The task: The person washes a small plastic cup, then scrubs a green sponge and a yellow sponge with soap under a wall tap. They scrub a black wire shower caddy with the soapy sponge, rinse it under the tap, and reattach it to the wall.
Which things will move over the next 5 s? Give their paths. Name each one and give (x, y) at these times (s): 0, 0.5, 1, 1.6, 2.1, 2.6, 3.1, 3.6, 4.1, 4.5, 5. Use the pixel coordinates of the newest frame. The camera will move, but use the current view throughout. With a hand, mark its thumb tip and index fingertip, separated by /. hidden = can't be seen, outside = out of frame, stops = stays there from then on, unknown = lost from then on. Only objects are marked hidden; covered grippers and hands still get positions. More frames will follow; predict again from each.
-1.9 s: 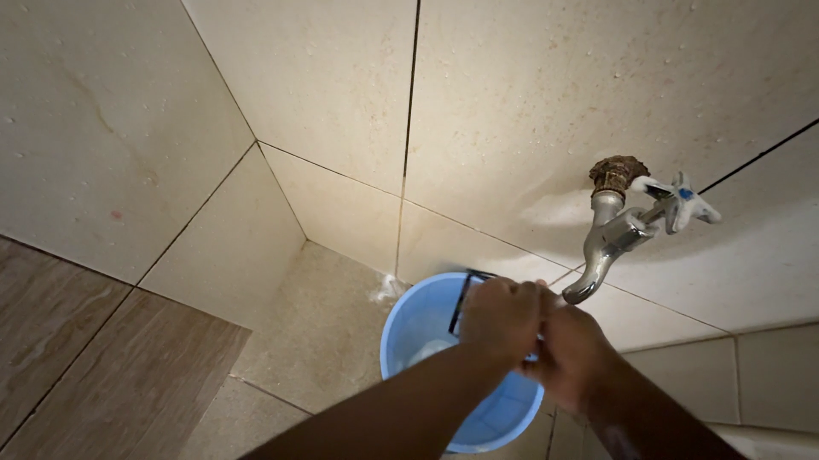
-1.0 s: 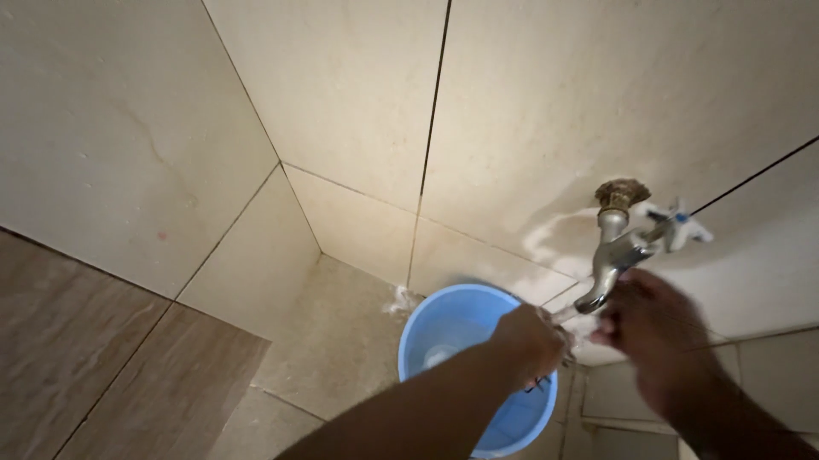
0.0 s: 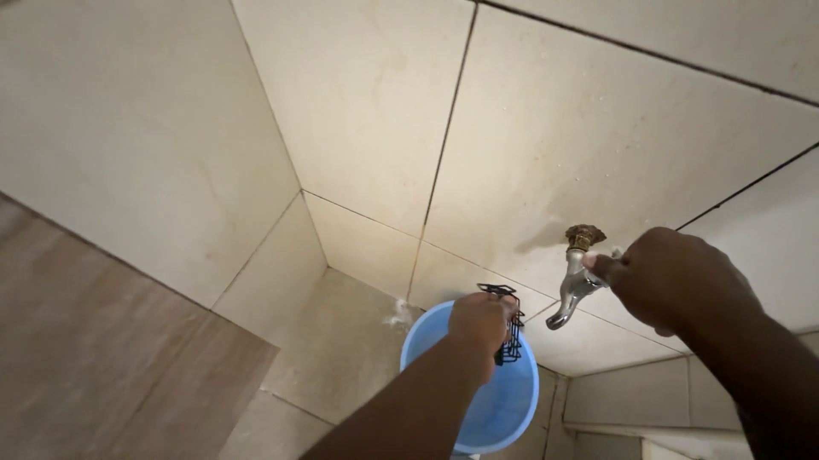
black wire shower caddy: (504, 323) (485, 271) (586, 254) outside outside outside outside outside outside outside (602, 324)
chrome cross-shaped tap handle: (612, 262) (579, 322) (579, 322) (579, 322) (579, 322) (579, 322) (579, 322) (579, 322) (579, 322) hidden hidden
left hand: (516, 300)/(514, 313) (459, 246)/(472, 248) (524, 218)/(534, 219) outside outside outside unknown
right hand: (586, 259)/(638, 305) (560, 271)/(561, 284) (660, 259)/(627, 270) outside outside unknown

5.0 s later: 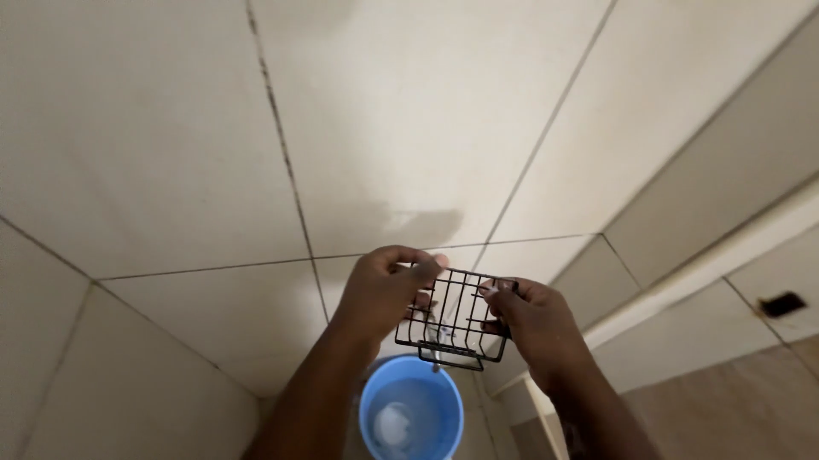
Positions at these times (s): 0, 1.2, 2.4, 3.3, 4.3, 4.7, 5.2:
black wire shower caddy: (453, 317) (483, 387) (486, 430) (497, 381) (455, 395) (450, 381) (444, 364)
chrome cross-shaped tap handle: hidden (523, 330) (469, 329) (490, 322) (473, 333) stops
left hand: (445, 263)/(432, 269) (456, 392)/(441, 375) (454, 394)/(450, 399) (488, 371)/(488, 360) (461, 384)/(435, 383) (470, 404)/(452, 394) (466, 373)/(453, 368)
right hand: (491, 288)/(479, 293) (500, 336)/(518, 348) (458, 342)/(472, 326) (492, 307)/(476, 311) (453, 361)/(454, 369) (446, 372)/(462, 394) (460, 364)/(455, 356)

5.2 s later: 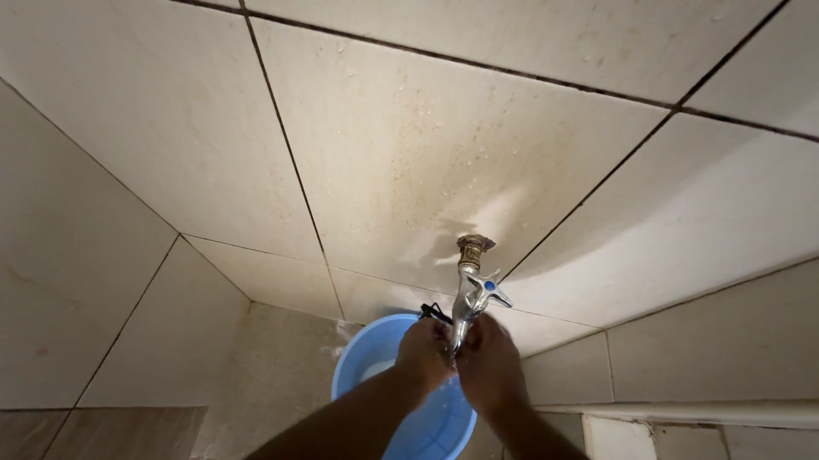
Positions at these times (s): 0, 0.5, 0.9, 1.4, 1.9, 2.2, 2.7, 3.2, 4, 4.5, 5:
black wire shower caddy: (442, 330) (455, 326) (447, 329) (450, 315) (450, 337) (442, 322) (440, 324) (444, 322) (397, 269) (440, 255) (526, 309)
chrome cross-shaped tap handle: (489, 287) (489, 287) (489, 287) (489, 287) (518, 258) (522, 254) (506, 258) (516, 258) (485, 249) (477, 286) (466, 304)
left hand: (456, 356)/(448, 342) (456, 343)/(455, 353) (436, 358)/(442, 308) (457, 337)/(436, 321) (465, 339)/(447, 340) (455, 324)/(445, 324) (454, 326)/(443, 326) (456, 318)/(450, 330) (409, 261)/(408, 272) (458, 257)/(451, 262) (553, 306)/(541, 320)
right hand: (458, 340)/(459, 330) (449, 340)/(453, 352) (447, 336)/(444, 351) (485, 314)/(472, 311) (531, 259)/(511, 240) (540, 257)/(508, 241) (509, 253)/(497, 243) (504, 242)/(513, 256) (488, 239)/(478, 268) (493, 280)/(471, 290) (536, 369)/(521, 378)

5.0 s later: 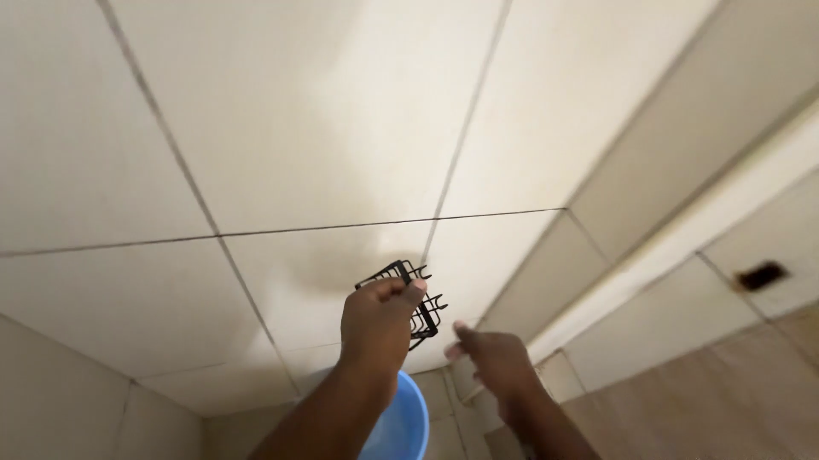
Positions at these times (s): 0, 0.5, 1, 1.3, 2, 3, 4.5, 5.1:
black wire shower caddy: (404, 302) (596, 318) outside outside outside outside outside outside
chrome cross-shaped tap handle: (385, 323) (387, 342) (387, 342) (387, 342) hidden hidden hidden hidden
left hand: (420, 285)/(422, 301) (623, 300)/(615, 315) outside outside outside outside outside outside
right hand: (461, 333)/(457, 348) (658, 401)/(648, 377) outside outside outside outside outside outside

